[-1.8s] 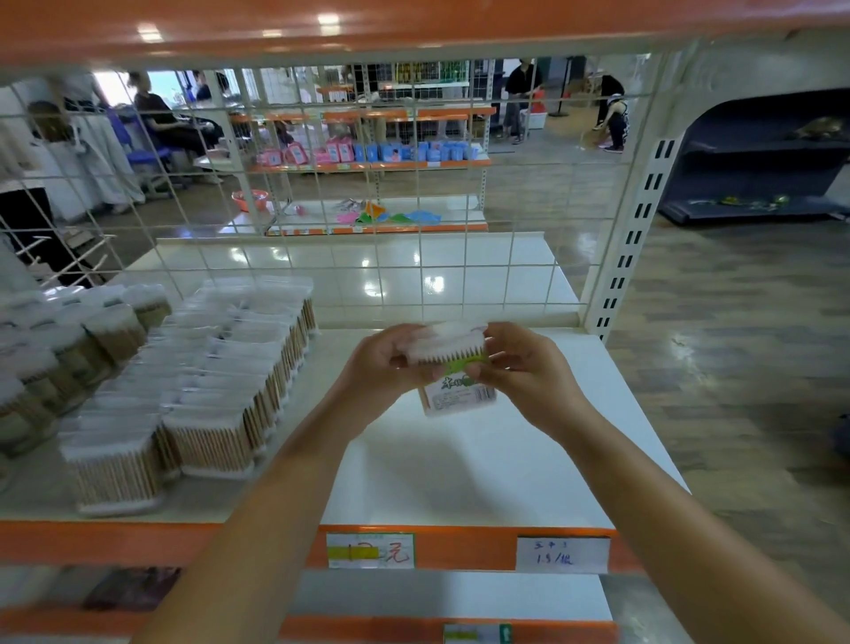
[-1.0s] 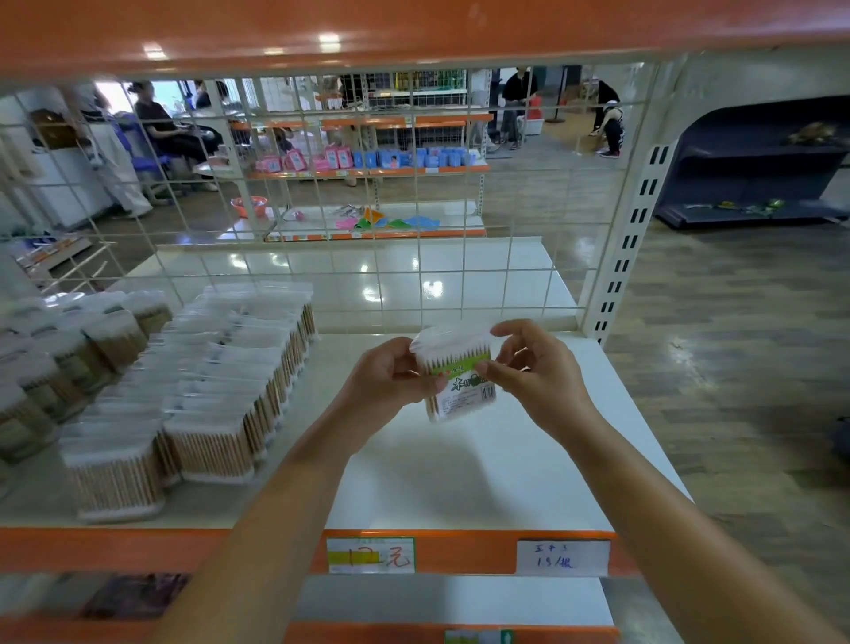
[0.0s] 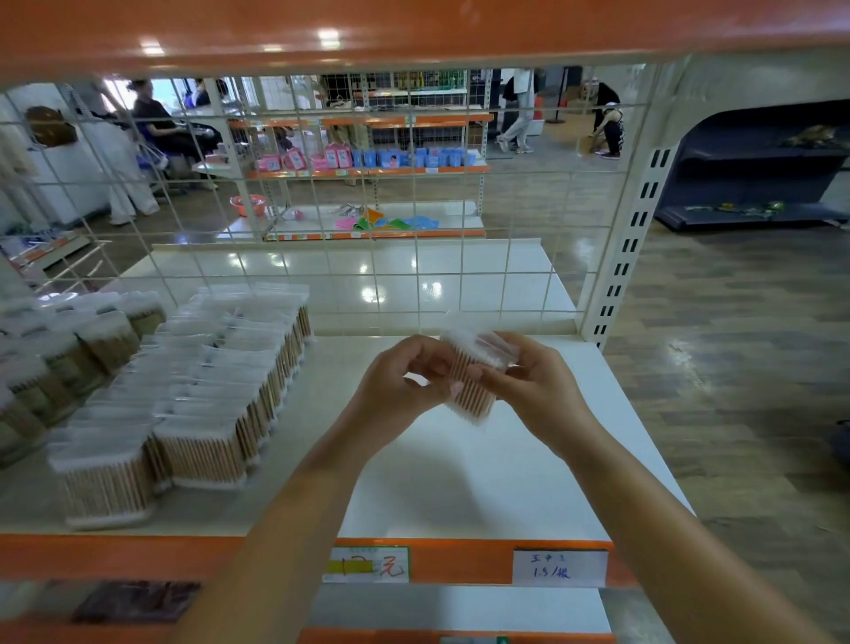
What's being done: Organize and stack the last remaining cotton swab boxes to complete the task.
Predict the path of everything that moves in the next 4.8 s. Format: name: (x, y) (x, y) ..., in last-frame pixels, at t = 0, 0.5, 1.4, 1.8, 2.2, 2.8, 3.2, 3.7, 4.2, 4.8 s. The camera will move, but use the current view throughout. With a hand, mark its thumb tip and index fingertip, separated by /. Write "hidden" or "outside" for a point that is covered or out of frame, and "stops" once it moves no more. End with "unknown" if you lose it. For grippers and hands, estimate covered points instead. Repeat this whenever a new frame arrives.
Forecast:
flat bag of cotton swabs: (475, 372) (450, 387) (216, 435) (169, 462) (173, 474) stops
left hand: (459, 388)/(454, 362) (426, 387)/(425, 363) (173, 414)/(163, 391) (113, 437)/(137, 416) (116, 446)/(143, 421) (135, 394)/(164, 352) (172, 393)/(187, 346) (59, 388)/(78, 331) outside outside
right hand: (467, 368)/(470, 340) (463, 379)/(462, 350) (240, 421)/(240, 389) (188, 447)/(196, 420) (193, 461)/(203, 425) (156, 400)/(184, 341) (174, 404)/(200, 343) (58, 394)/(96, 335) outside outside

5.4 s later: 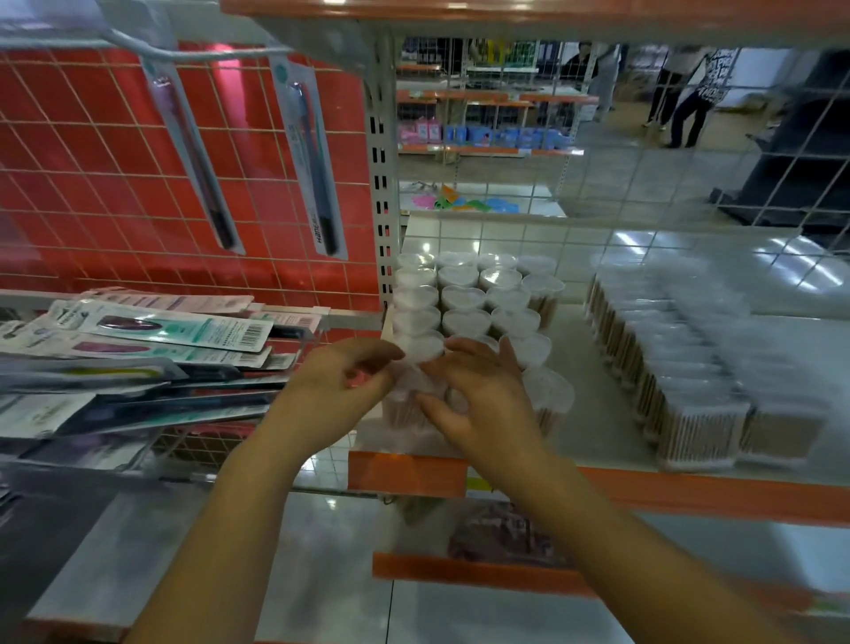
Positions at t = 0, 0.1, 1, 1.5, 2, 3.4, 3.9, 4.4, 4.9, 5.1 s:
heart-shaped cotton swab tub: (408, 396) (408, 383) (484, 390) (496, 386) (494, 367) (448, 368) (411, 402) (411, 412) (424, 398) (424, 398)
left hand: (398, 365)/(410, 349) (401, 355)/(413, 338) (473, 368)/(486, 333) (487, 364)/(496, 347) (507, 378)/(474, 326) (461, 407)/(422, 312) (389, 419)/(380, 352) (408, 421)/(401, 360) (409, 404)/(404, 346) (422, 401)/(420, 367)
right hand: (412, 390)/(416, 372) (413, 378)/(415, 357) (509, 343)/(505, 318) (515, 365)/(516, 329) (480, 402)/(505, 299) (442, 361)/(435, 291) (398, 411)/(402, 358) (414, 410)/(428, 405) (409, 405)/(421, 366) (463, 395)/(454, 350)

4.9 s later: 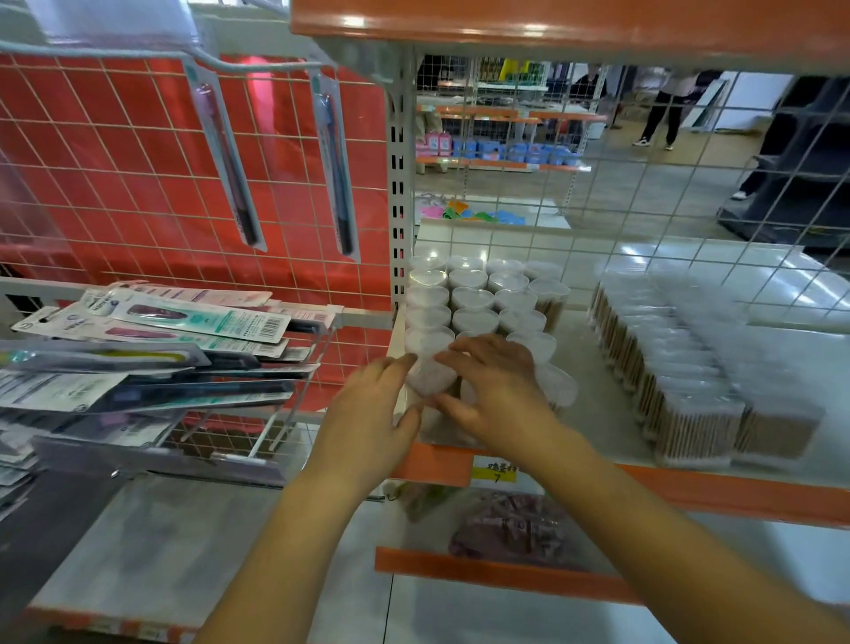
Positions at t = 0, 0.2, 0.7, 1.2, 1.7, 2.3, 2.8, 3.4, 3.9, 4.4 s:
heart-shaped cotton swab tub: hidden (486, 402) (485, 404) (501, 378) (508, 389) (491, 366) (513, 370) (514, 369) (490, 385) (486, 396)
left hand: (422, 392)/(418, 338) (434, 390)/(432, 359) (445, 408)/(444, 394) (504, 385)/(489, 326) (495, 404)/(496, 359) (532, 394)/(488, 330) (539, 430)/(482, 307) (535, 423)/(483, 300) (449, 389)/(443, 350) (429, 424)/(434, 395)
right hand: (422, 392)/(433, 359) (472, 386)/(465, 344) (487, 407)/(488, 394) (498, 345)/(501, 320) (502, 339)/(500, 321) (509, 341)/(511, 300) (524, 365)/(539, 281) (512, 339)/(525, 304) (478, 376)/(491, 335) (481, 408)/(494, 381)

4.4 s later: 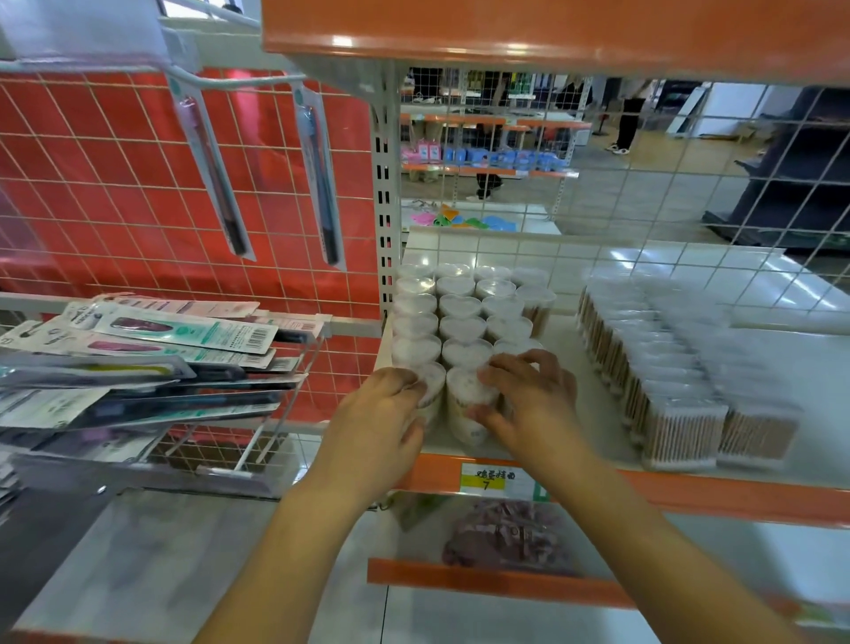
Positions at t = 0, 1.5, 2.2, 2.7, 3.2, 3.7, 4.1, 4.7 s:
heart-shaped cotton swab tub: hidden (537, 410) (557, 377) (563, 364) (566, 370) (559, 372) (532, 360) (541, 356)
left hand: (415, 433)/(421, 403) (485, 407)/(484, 408) (530, 399)/(516, 347) (527, 380)/(537, 342) (527, 392)/(529, 350) (527, 383)/(535, 346) (544, 386)/(512, 331) (541, 398)/(511, 325)
right hand: (467, 416)/(480, 388) (533, 409)/(531, 377) (541, 360)/(549, 331) (547, 326)/(564, 291) (569, 335)/(567, 299) (571, 338)/(567, 301) (545, 333)/(543, 304) (563, 355)/(563, 298)

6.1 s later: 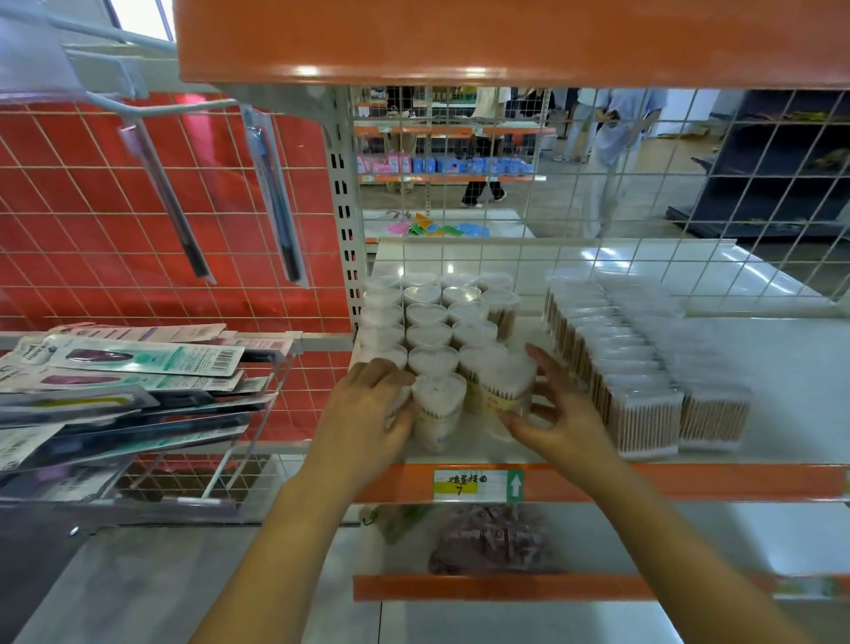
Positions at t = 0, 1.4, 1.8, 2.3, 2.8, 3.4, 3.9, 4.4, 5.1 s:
heart-shaped cotton swab tub: (501, 311) (501, 311) (503, 305) (508, 306) (551, 301) (559, 337) (541, 346) (503, 349) (520, 342)
left hand: (409, 404)/(407, 390) (473, 324)/(476, 306) (471, 318)/(476, 304) (474, 322)/(477, 306) (486, 324)/(488, 299) (516, 365)/(517, 328) (508, 376)/(528, 358) (494, 368)/(498, 333) (538, 368)/(485, 295)
right hand: (496, 416)/(517, 345) (516, 310)/(530, 283) (492, 319)/(501, 290) (512, 317)/(514, 289) (553, 299)/(562, 266) (556, 312)/(572, 268) (535, 323)/(549, 280) (529, 334)/(535, 293) (483, 367)/(528, 275)

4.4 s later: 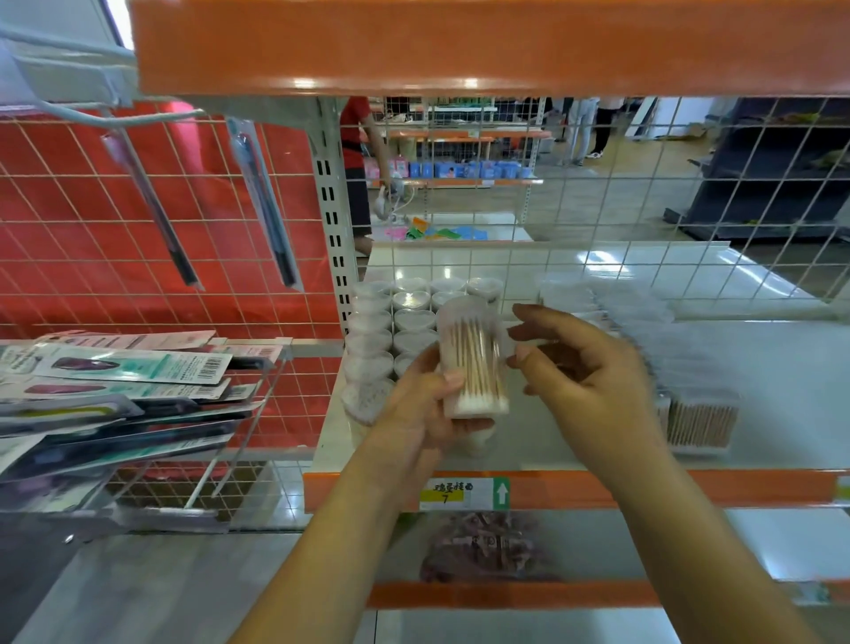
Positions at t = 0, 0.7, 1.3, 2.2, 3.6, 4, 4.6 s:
heart-shaped cotton swab tub: (475, 437) (475, 437) (475, 437) (475, 437) (475, 437) (475, 437) (466, 413)
heart-shaped cotton swab tub: (473, 359) (491, 352) (520, 322) (490, 313) (481, 313) stops
left hand: (471, 376)/(479, 340) (517, 376)/(462, 303) (471, 395)/(462, 375) (461, 364)/(451, 353) (374, 417)/(377, 392) (370, 416)/(370, 401) (378, 411)/(380, 392)
right hand: (507, 341)/(511, 301) (461, 375)/(506, 282) (505, 344)/(532, 279) (483, 324)/(496, 290) (432, 429)/(428, 405) (426, 427)/(422, 404) (472, 428)/(474, 393)

